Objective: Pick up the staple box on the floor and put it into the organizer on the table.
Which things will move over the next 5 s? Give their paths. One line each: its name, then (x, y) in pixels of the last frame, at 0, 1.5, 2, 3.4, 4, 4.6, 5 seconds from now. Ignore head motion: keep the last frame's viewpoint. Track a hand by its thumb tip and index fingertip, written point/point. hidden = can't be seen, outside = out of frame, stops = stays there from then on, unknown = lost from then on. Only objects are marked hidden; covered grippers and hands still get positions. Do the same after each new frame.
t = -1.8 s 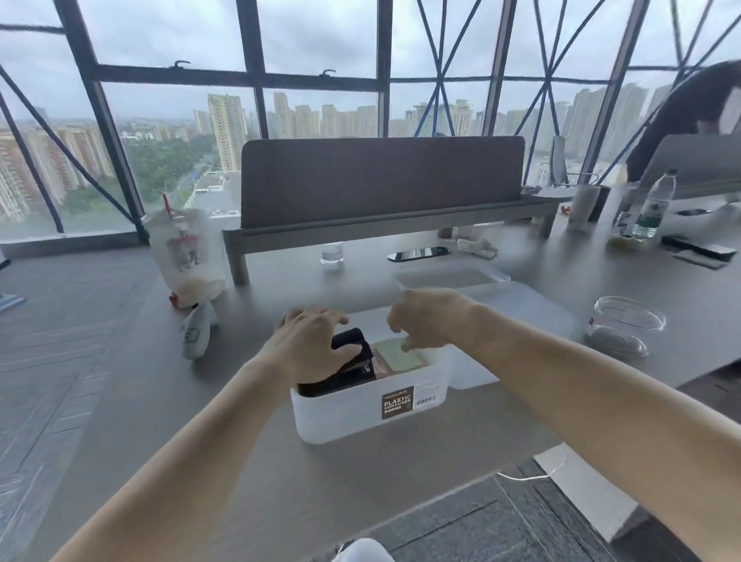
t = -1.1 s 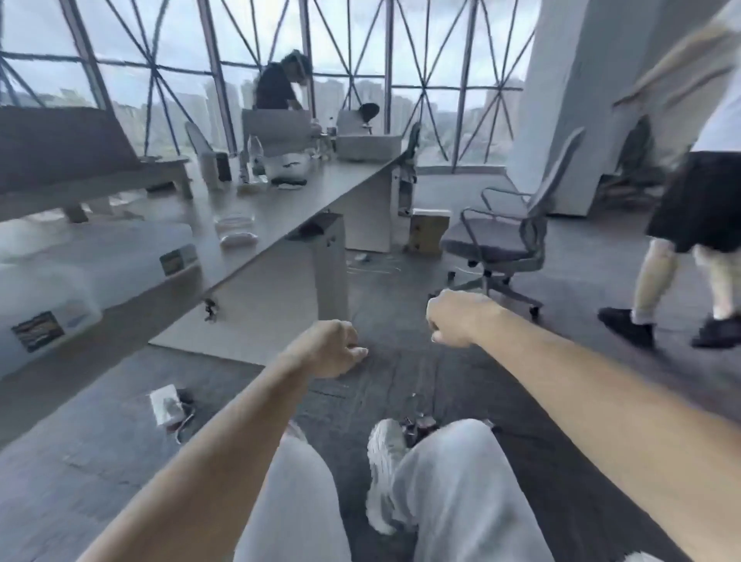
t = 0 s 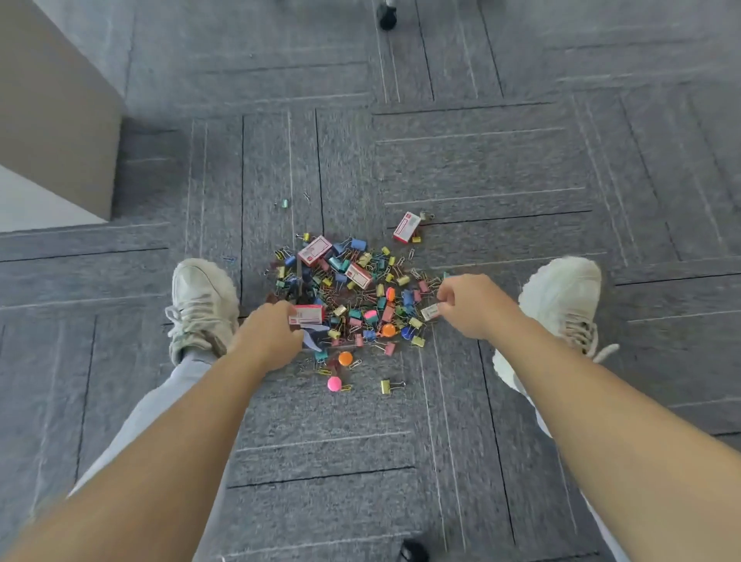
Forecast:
red and white staple box: (406, 227) (400, 228) (390, 216) (313, 241) (13, 42) hidden hidden
red and white staple box: (359, 275) (361, 273) (350, 266) (243, 249) outside hidden hidden
red and white staple box: (315, 249) (315, 249) (315, 249) (258, 243) outside hidden hidden
left hand: (299, 330)/(295, 312) (368, 279)/(348, 256) (358, 268)/(342, 250) (244, 232)/(246, 229) outside unknown
right hand: (442, 302)/(441, 302) (388, 231)/(406, 217) (385, 226)/(396, 208) (296, 236)/(314, 241) unknown

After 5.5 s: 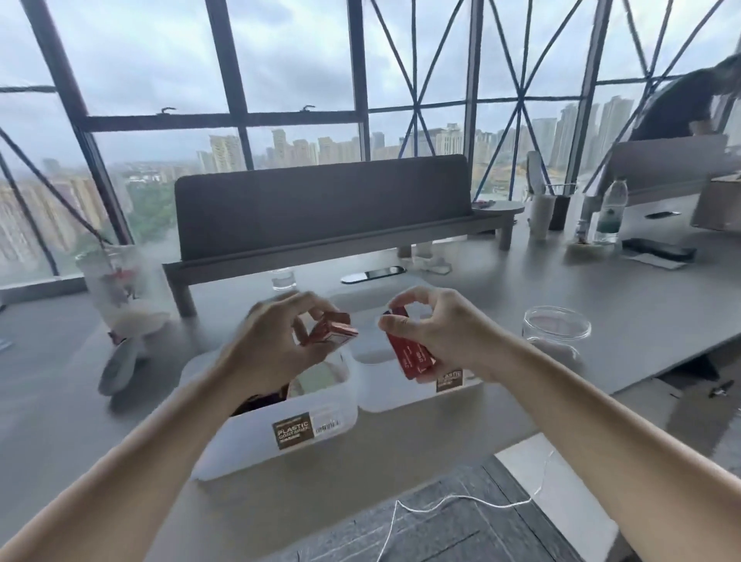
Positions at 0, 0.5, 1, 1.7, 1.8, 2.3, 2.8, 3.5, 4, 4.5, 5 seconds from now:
red and white staple box: (409, 344) (349, 319) (331, 325) (322, 348) (320, 351) (313, 368) (308, 364) (316, 362) (320, 368) (313, 365) (307, 368)
red and white staple box: (333, 333) (306, 371) (317, 385) (300, 393) (300, 395) (294, 380) stops
left hand: (342, 347)/(342, 317) (299, 368)/(309, 354) (324, 392)/(305, 372) (299, 388)/(287, 386) (298, 389)/(293, 385) (301, 396)/(305, 367) (307, 391)/(309, 361) (296, 381)/(299, 360) (295, 379)/(305, 361) (296, 378)/(298, 360) (298, 380)/(292, 367)
right hand: (370, 320)/(383, 307) (319, 311)/(340, 309) (300, 320)/(325, 315) (307, 354)/(301, 349) (306, 360)/(304, 351) (313, 382)/(321, 366) (319, 355)/(318, 357) (309, 348)/(296, 330) (321, 356)/(316, 350) (330, 379)/(335, 353) (319, 369)/(327, 352)

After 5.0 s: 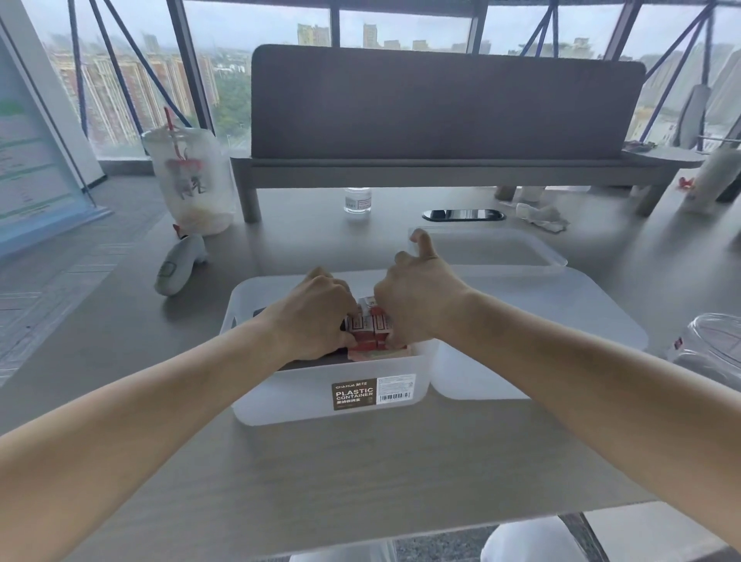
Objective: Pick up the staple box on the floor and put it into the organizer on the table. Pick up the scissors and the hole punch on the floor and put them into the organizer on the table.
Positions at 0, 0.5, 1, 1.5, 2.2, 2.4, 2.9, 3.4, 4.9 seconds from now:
left hand: (364, 333)/(358, 314) (431, 311)/(439, 279) outside unknown
right hand: (390, 326)/(407, 311) (514, 305)/(527, 294) unknown

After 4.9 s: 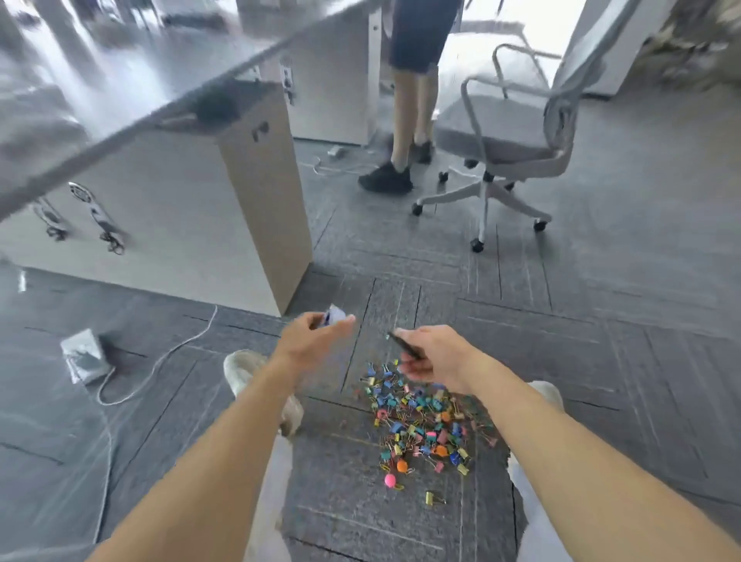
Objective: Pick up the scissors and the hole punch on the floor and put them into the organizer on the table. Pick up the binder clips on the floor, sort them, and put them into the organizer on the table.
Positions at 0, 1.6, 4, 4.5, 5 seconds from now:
lavender hole punch: (333, 316) hidden outside outside outside
right hand: (397, 333)/(404, 347) outside outside outside unknown

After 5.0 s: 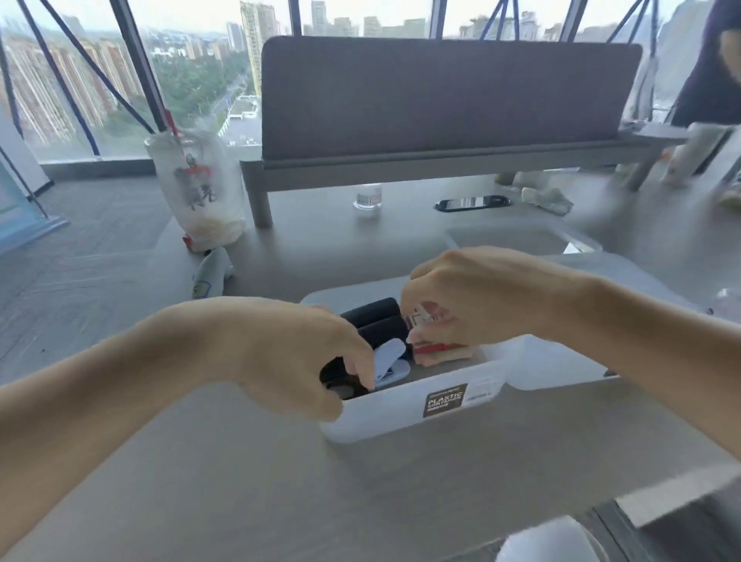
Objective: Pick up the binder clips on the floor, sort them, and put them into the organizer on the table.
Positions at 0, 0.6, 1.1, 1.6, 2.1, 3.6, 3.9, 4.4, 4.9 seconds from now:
left hand: (350, 388)/(368, 369) outside unknown

